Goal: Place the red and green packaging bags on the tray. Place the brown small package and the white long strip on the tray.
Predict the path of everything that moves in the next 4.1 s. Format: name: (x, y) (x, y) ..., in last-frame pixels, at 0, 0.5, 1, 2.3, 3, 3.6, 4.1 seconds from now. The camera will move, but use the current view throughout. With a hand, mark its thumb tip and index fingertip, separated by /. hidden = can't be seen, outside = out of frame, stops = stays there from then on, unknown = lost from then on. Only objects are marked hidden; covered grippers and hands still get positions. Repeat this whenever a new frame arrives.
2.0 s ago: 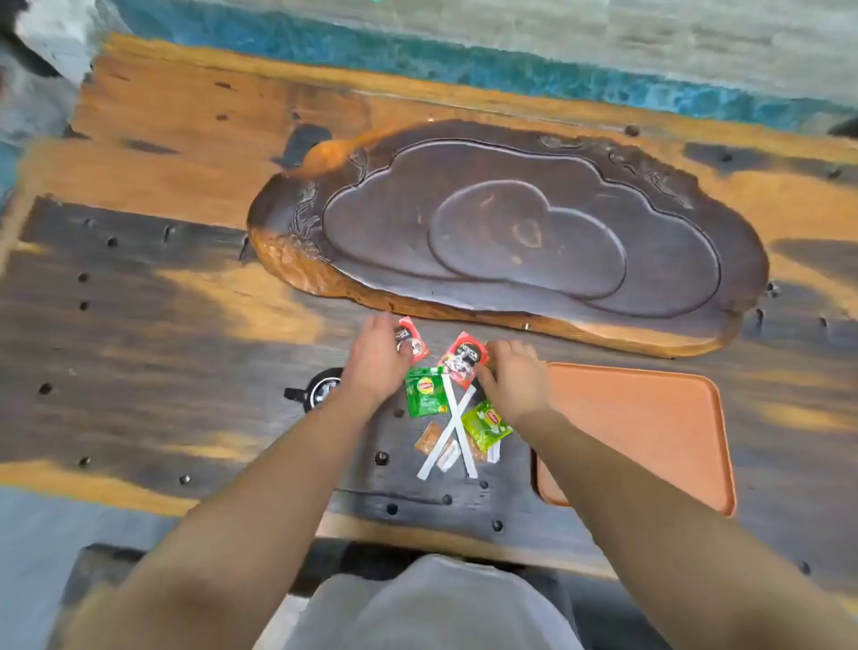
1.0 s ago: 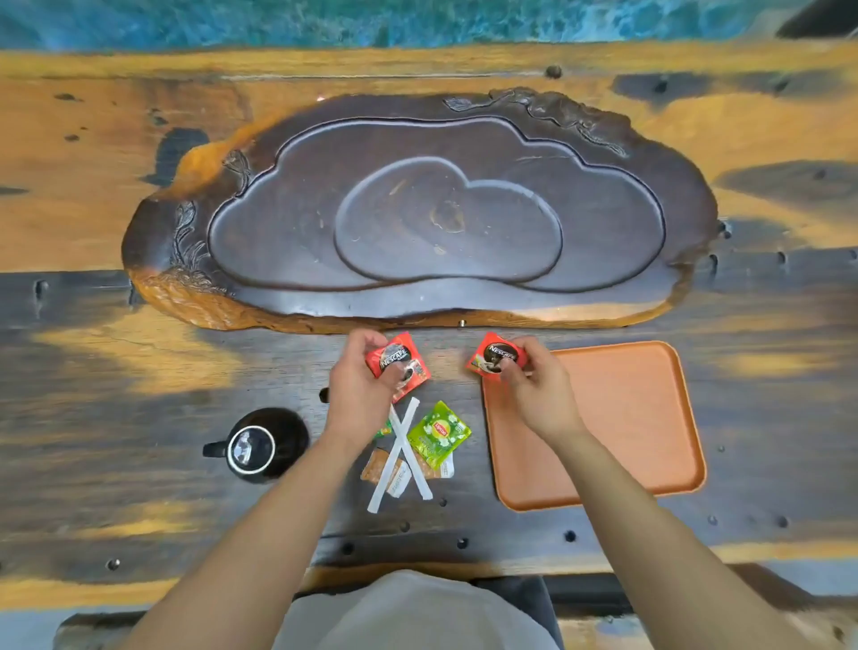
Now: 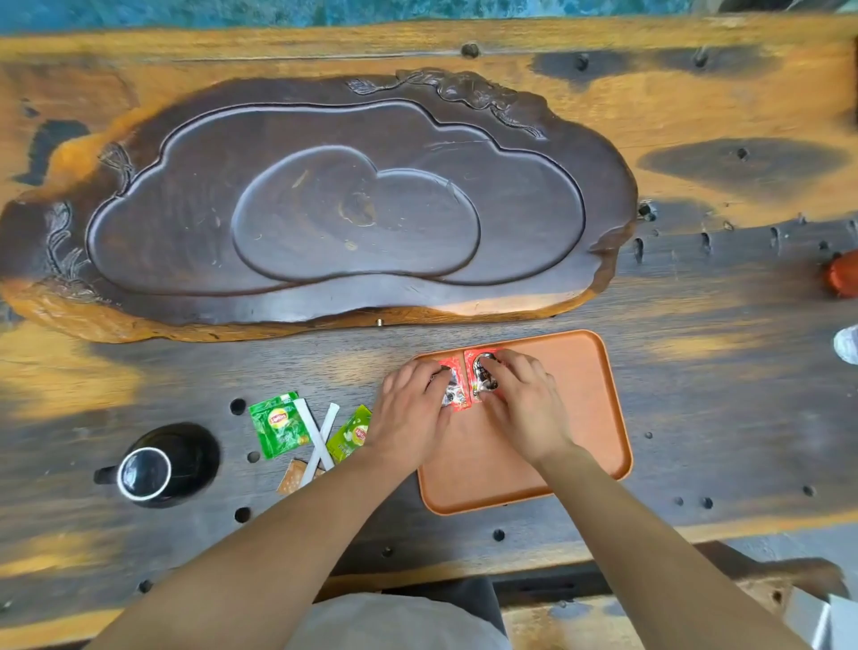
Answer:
dark green Lipton tea packet: (279, 423) (279, 423) (281, 422) (404, 431) (455, 444) stops
light green Lipton tea packet: (353, 434) (353, 434) (355, 441) (496, 417) (498, 431) stops
left hand: (448, 408)/(447, 376) (439, 404)/(445, 371) (272, 437)/(262, 402) (392, 439)/(390, 420) (441, 449)/(442, 422) (450, 465)/(459, 431) (438, 465)/(443, 435)
right hand: (486, 398)/(486, 364) (484, 396)/(483, 363) (365, 428)/(370, 412) (508, 419)/(492, 404) (515, 434)/(516, 411) (507, 460)/(501, 422) (492, 459)/(489, 425)

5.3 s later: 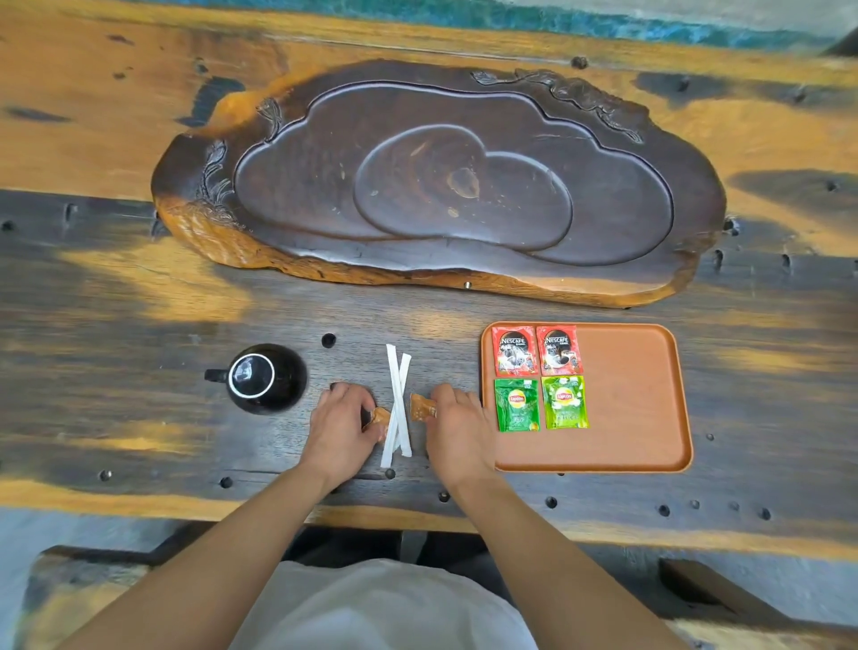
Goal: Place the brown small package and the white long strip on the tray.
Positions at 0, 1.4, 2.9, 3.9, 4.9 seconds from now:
small brown sugar packet: (378, 420) (522, 449) (517, 446) (534, 461) (534, 461)
small brown sugar packet: (425, 409) (569, 445) (568, 440) (582, 453) (582, 453)
long white wrapped stick: (397, 410) (397, 410) (397, 410) (374, 368) (665, 390)
long white wrapped stick: (399, 401) (399, 401) (399, 401) (392, 368) (675, 400)
left hand: (380, 425)/(375, 412) (527, 443)/(525, 436) (514, 486)/(524, 450) (361, 393)/(363, 401) (630, 414)/(641, 407)
right hand: (439, 418)/(431, 398) (576, 450)/(570, 439) (564, 481)/(556, 444) (404, 397)/(410, 393) (684, 420)/(680, 431)

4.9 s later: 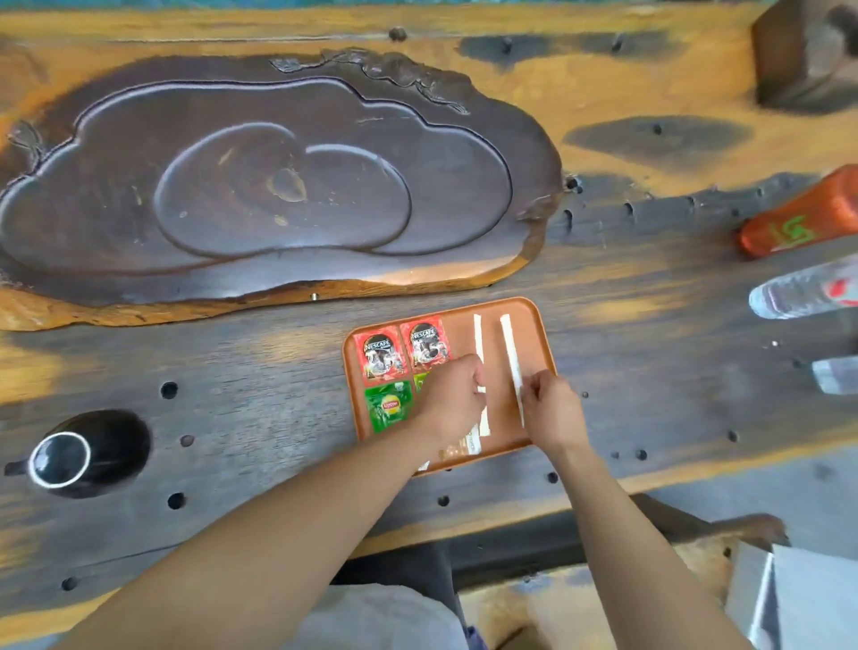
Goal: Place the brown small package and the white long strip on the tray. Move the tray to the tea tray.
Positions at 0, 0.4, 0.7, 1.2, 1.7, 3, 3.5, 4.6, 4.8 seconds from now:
long white wrapped stick: (480, 375) (454, 373) (455, 374) (455, 378) (357, 175) stops
long white wrapped stick: (515, 371) (487, 368) (489, 369) (489, 367) (394, 168) stops
orange rectangular tray: (453, 387) (453, 387) (453, 387) (453, 387) (453, 387) (353, 302) (327, 193) (334, 181) (331, 180)
left hand: (473, 397)/(481, 389) (457, 387)/(455, 381) (464, 390)/(449, 357) (464, 405)/(446, 342) (448, 394)/(424, 335) (210, 350)/(220, 295) (198, 233)/(205, 184) (210, 216)/(203, 182) (183, 224)/(175, 193)
right hand: (530, 386)/(528, 399) (508, 383)/(505, 385) (508, 388)/(495, 355) (497, 391)/(483, 341) (508, 372)/(508, 330) (500, 314)/(480, 280) (467, 211)/(439, 185) (455, 201)/(454, 173) (438, 202)/(443, 177)

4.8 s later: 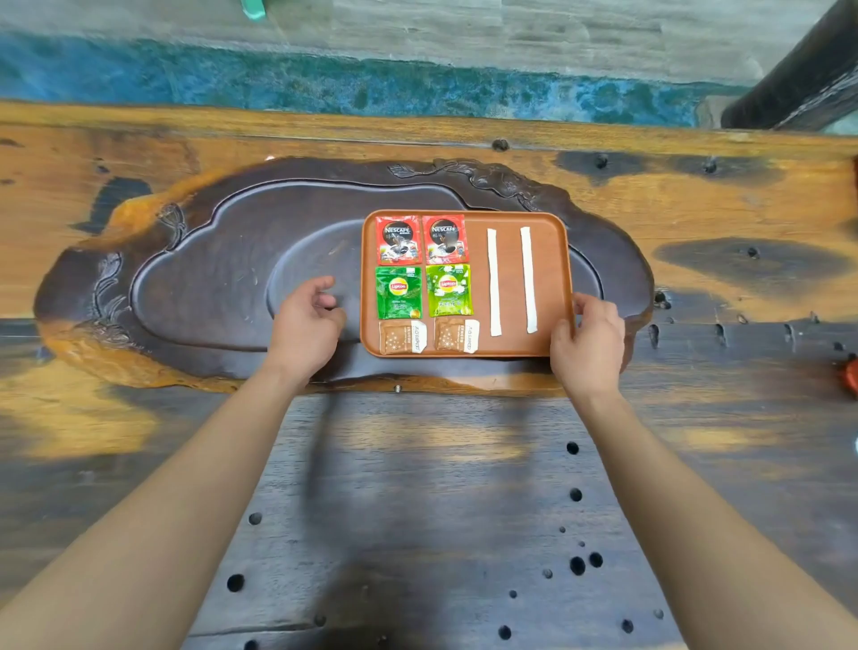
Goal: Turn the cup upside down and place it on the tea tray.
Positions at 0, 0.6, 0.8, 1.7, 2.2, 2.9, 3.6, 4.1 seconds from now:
black cup with white interior: hidden (171, 521) (170, 524) (214, 502) (260, 468) (258, 426) (259, 414) (300, 280)
left hand: (337, 312)/(333, 283) (176, 516)/(134, 483) (167, 571)/(118, 520) (223, 542)/(178, 485) (232, 442)/(231, 459) (218, 444)/(212, 435) (212, 425)/(213, 407) (260, 290)/(259, 277)
right hand: (570, 322)/(575, 298) (328, 508)/(358, 447) (310, 523)/(347, 447) (313, 520)/(349, 447) (314, 519)/(349, 447) (315, 519)/(350, 447) (320, 507)/(351, 447) (325, 505)/(352, 448)

